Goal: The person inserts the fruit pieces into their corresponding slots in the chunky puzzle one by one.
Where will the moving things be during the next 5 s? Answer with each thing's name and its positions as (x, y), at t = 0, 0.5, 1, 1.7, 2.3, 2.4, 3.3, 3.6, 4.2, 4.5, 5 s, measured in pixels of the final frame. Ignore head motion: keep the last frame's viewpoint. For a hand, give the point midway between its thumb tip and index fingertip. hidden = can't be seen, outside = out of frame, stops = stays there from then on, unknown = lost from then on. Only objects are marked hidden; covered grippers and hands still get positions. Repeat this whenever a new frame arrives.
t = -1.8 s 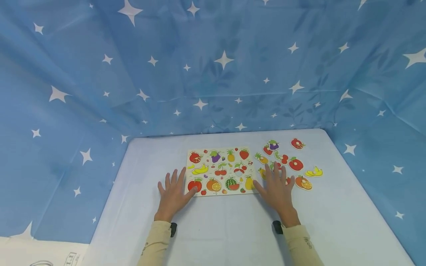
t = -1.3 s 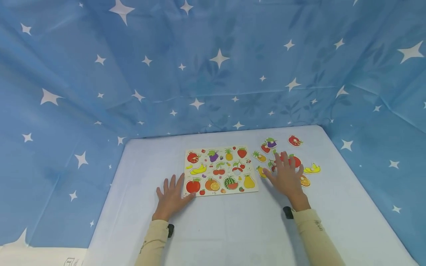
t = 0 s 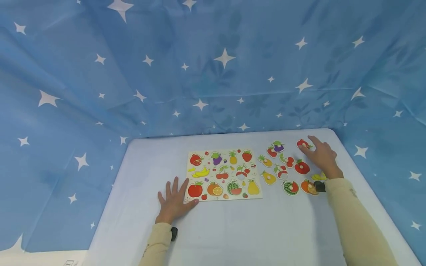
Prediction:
red pomegranate puzzle piece: (304, 145) (304, 145) (304, 145) (303, 146) (307, 146) (306, 146) (275, 139) (261, 138) (228, 143) (212, 146) (195, 154)
right hand: (309, 142) (314, 144) (311, 145) (310, 147) (314, 145) (313, 146) (281, 137) (266, 137) (232, 140) (216, 144) (199, 152)

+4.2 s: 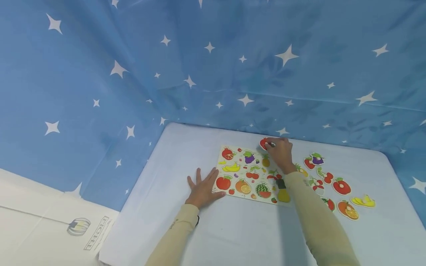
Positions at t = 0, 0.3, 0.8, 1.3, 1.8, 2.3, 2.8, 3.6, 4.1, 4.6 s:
red pomegranate puzzle piece: (266, 144) (249, 144) (230, 148) (226, 152) stops
right hand: (270, 142) (253, 143) (233, 148) (229, 151) (228, 150) (232, 146) (253, 144) (291, 147) (309, 150) (323, 152)

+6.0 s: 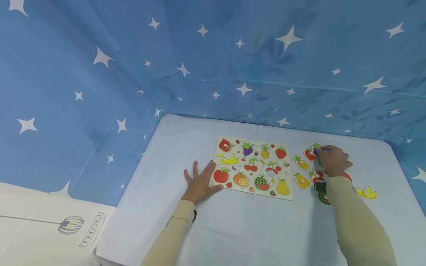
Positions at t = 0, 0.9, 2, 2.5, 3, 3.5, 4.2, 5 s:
purple grape puzzle piece: (317, 150) (320, 150) (312, 146) (300, 145) (287, 147) (273, 146) (258, 148) (247, 149)
right hand: (325, 151) (329, 150) (320, 146) (307, 145) (293, 146) (279, 146) (264, 146) (253, 147)

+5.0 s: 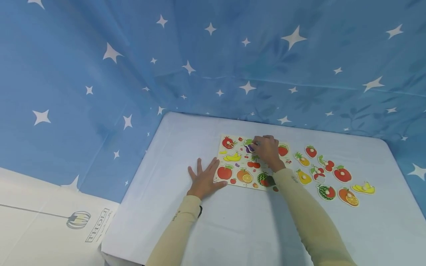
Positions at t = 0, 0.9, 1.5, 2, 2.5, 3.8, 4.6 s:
right hand: (256, 145) (254, 146) (252, 147) (258, 142) (266, 143) (295, 151) (308, 159)

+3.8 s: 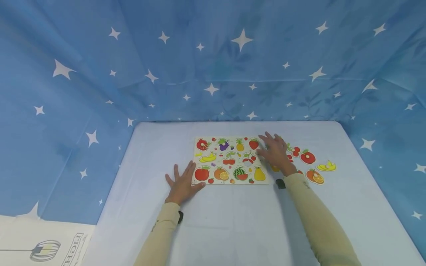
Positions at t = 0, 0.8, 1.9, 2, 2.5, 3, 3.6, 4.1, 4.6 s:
yellow pineapple puzzle piece: hidden (271, 149) (268, 147) (266, 146) (257, 146) (247, 145) (240, 146) stops
right hand: (263, 143) (276, 149) (271, 147) (269, 147) (260, 146) (251, 145) (244, 145) stops

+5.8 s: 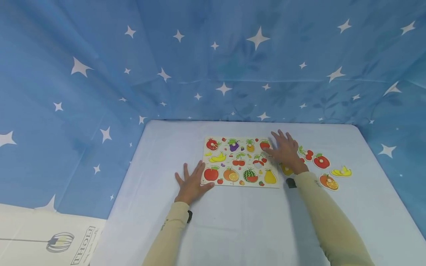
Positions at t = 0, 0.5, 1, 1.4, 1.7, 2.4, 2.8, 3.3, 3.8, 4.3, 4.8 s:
red strawberry puzzle piece: (291, 143) (291, 143) (291, 143) (291, 143) (290, 145) (279, 142) (268, 142) (265, 145) stops
right hand: (273, 141) (288, 143) (293, 144) (296, 146) (295, 145) (284, 141) (273, 142) (269, 145) (268, 144) (271, 135) (279, 138)

